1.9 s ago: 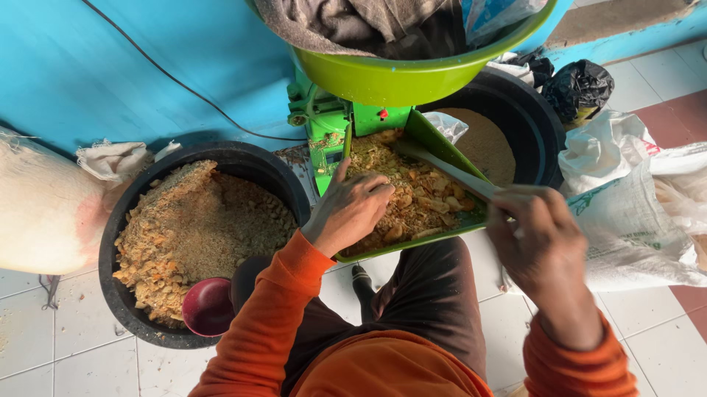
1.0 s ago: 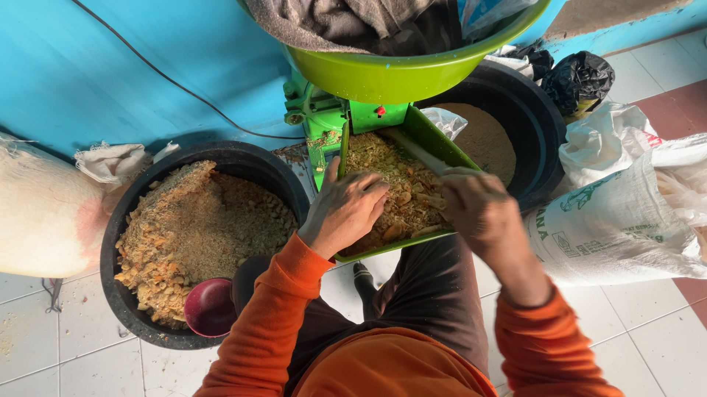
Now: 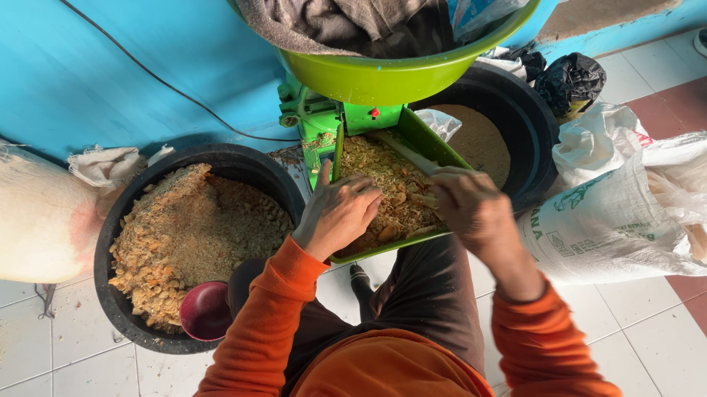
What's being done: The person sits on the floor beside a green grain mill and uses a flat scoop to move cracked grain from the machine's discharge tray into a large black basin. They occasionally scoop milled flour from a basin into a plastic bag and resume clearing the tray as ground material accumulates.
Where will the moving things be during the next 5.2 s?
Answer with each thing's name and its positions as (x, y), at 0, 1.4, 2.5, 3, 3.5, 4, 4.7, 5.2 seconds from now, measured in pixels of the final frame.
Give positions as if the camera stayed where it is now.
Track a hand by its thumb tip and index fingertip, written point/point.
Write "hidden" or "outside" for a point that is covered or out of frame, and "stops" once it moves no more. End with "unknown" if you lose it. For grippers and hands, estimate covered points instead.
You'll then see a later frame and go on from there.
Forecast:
long flat wooden spatula: (422, 164) (451, 169) (476, 180) (431, 177) (424, 174) (424, 165) (487, 178) (507, 196)
left hand: (376, 202)/(376, 197) (383, 197)/(383, 187) (387, 201)/(383, 199) (386, 201)/(384, 196) (387, 203)/(383, 196) (389, 203)/(385, 199) (406, 217)/(394, 196) (380, 148)/(376, 157)
right hand: (434, 187)/(436, 178) (478, 202)/(481, 188) (528, 215)/(528, 195) (460, 206)/(465, 199) (447, 206)/(448, 197) (443, 192)/(442, 181) (557, 216)/(558, 193) (581, 237)/(584, 221)

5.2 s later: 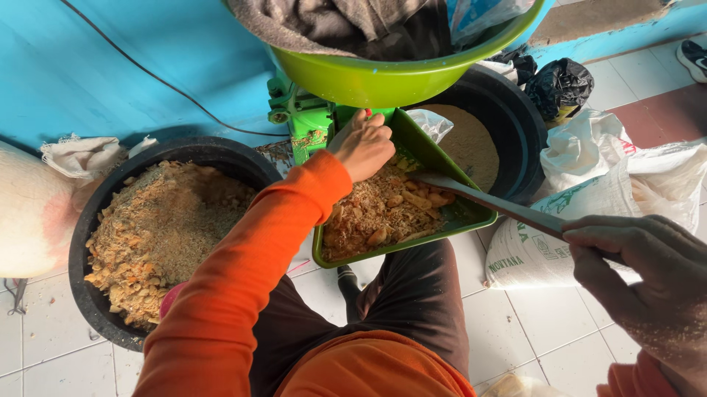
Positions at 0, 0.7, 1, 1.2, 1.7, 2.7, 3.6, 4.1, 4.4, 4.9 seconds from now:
long flat wooden spatula: (499, 205) (498, 207) (456, 181) (437, 170) (414, 165) (403, 181) (428, 169) (488, 208) (419, 186) (404, 173)
left hand: (372, 149)/(368, 158) (374, 137)/(386, 143) (303, 166)/(305, 162) (213, 243)/(211, 242) (197, 374)/(192, 382) (321, 244)/(325, 228) (338, 208)/(338, 204) (361, 142)/(364, 140) (341, 214)/(340, 214) (332, 202)/(335, 204)
right hand: (573, 249)/(577, 234) (571, 251)/(577, 233) (499, 226)/(500, 210) (469, 214)/(471, 201) (441, 205)/(440, 191) (444, 215)/(447, 206) (452, 201)/(450, 192) (544, 252)/(546, 234) (450, 226)/(450, 216) (422, 210)/(421, 199)

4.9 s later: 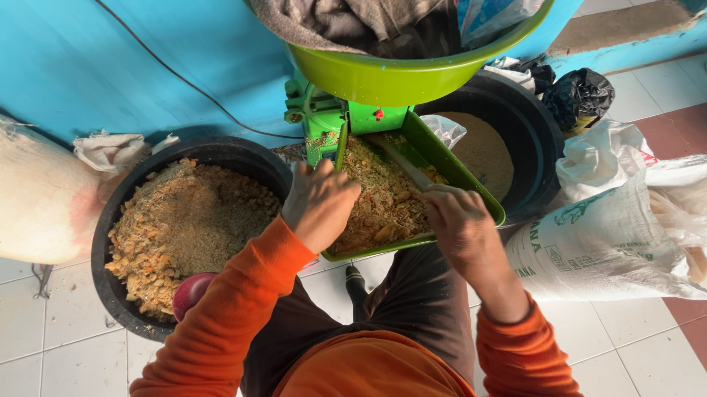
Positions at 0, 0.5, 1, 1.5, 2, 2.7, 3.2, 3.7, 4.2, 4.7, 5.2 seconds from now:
long flat wooden spatula: (411, 171) (537, 210) (510, 205) (431, 179) (432, 170) (546, 236) (461, 188) (417, 178) (419, 172) (404, 180) (419, 188)
left hand: (341, 199)/(344, 201) (396, 182)/(388, 183) (385, 206)/(375, 201) (377, 211)/(372, 195) (343, 217)/(359, 208) (396, 182)/(386, 181) (377, 206)/(376, 188) (371, 205)/(371, 189) (368, 206)/(367, 193) stops
right hand: (428, 207)/(427, 196) (635, 263)/(633, 234) (563, 239)/(561, 218) (456, 214)/(456, 205) (455, 201)/(454, 191) (620, 281)/(618, 255) (491, 228)/(491, 212) (438, 210)/(437, 201) (445, 205)/(444, 196) (427, 218)/(424, 206) (445, 222)/(444, 210)

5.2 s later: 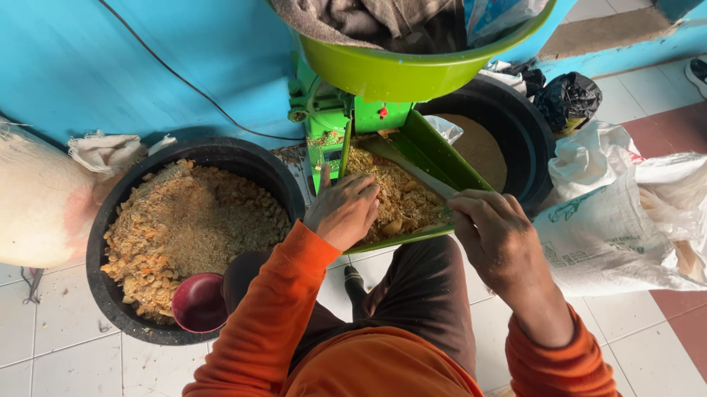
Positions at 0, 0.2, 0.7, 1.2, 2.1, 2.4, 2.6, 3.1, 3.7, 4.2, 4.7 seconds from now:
long flat wooden spatula: (429, 180) (421, 171) (432, 164) (455, 171) (432, 172) (417, 177) (427, 168) (543, 220) (441, 171) (428, 168) (434, 170)
right hand: (454, 212)/(453, 201) (443, 200)/(441, 190) (453, 195)/(450, 184) (482, 199)/(482, 188) (453, 204)/(451, 192) (444, 210)/(443, 199) (450, 196)/(447, 185) (612, 258)/(598, 234) (461, 203)/(461, 195) (447, 201)/(449, 194) (455, 196)/(458, 189)

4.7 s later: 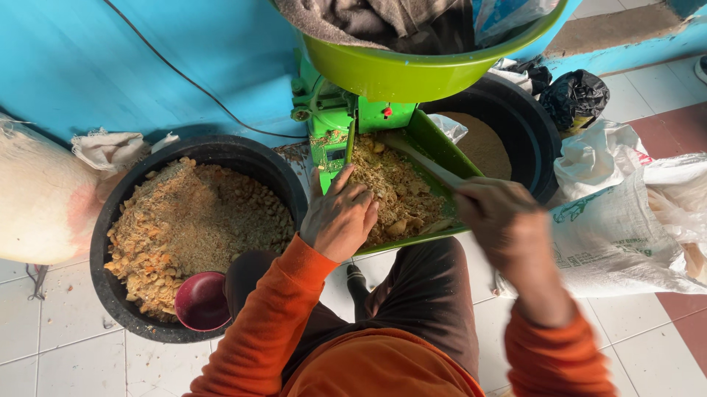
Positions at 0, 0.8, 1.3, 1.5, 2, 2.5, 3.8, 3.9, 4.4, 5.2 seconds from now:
long flat wooden spatula: (440, 172) (411, 179) (446, 195) (472, 196) (505, 202) (476, 193) (462, 179) (448, 176) (419, 181) (443, 190)
left hand: (374, 206)/(367, 197) (372, 209)/(368, 196) (370, 210)/(366, 201) (368, 193)/(366, 187) (395, 188)/(410, 189) (388, 202)/(385, 200) (374, 189)/(378, 175) (374, 194)/(381, 177) (381, 196)/(384, 179) (384, 197)/(385, 185)
right hand: (461, 199)/(464, 192) (424, 211)/(428, 204) (491, 239)/(497, 227) (531, 240)/(538, 231) (574, 255)/(582, 251) (524, 242)/(534, 231) (487, 207)/(510, 206) (473, 207)/(495, 207) (442, 216)/(463, 219) (460, 212)/(479, 218)

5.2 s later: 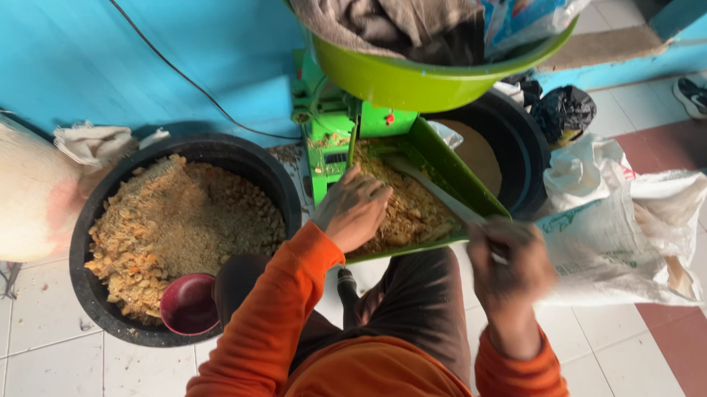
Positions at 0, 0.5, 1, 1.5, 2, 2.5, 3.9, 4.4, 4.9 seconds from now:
long flat wooden spatula: (447, 200) (544, 238) (469, 200) (433, 183) (426, 186) (466, 194) (427, 184) (440, 175) (482, 198)
left hand: (385, 204)/(385, 191) (384, 207)/(387, 194) (384, 208)/(387, 195) (382, 210)/(382, 199) (382, 209)/(382, 201) (391, 189)/(376, 180) (384, 191)/(378, 184) (382, 193)/(379, 180) (380, 189)/(382, 178)
right hand: (464, 222)/(483, 229) (601, 280)/(634, 290) (499, 223)/(522, 232) (451, 215)/(463, 217) (442, 216)/(452, 212) (487, 222)/(503, 221) (435, 213)/(445, 205) (443, 201)/(454, 192) (522, 237)/(535, 236)

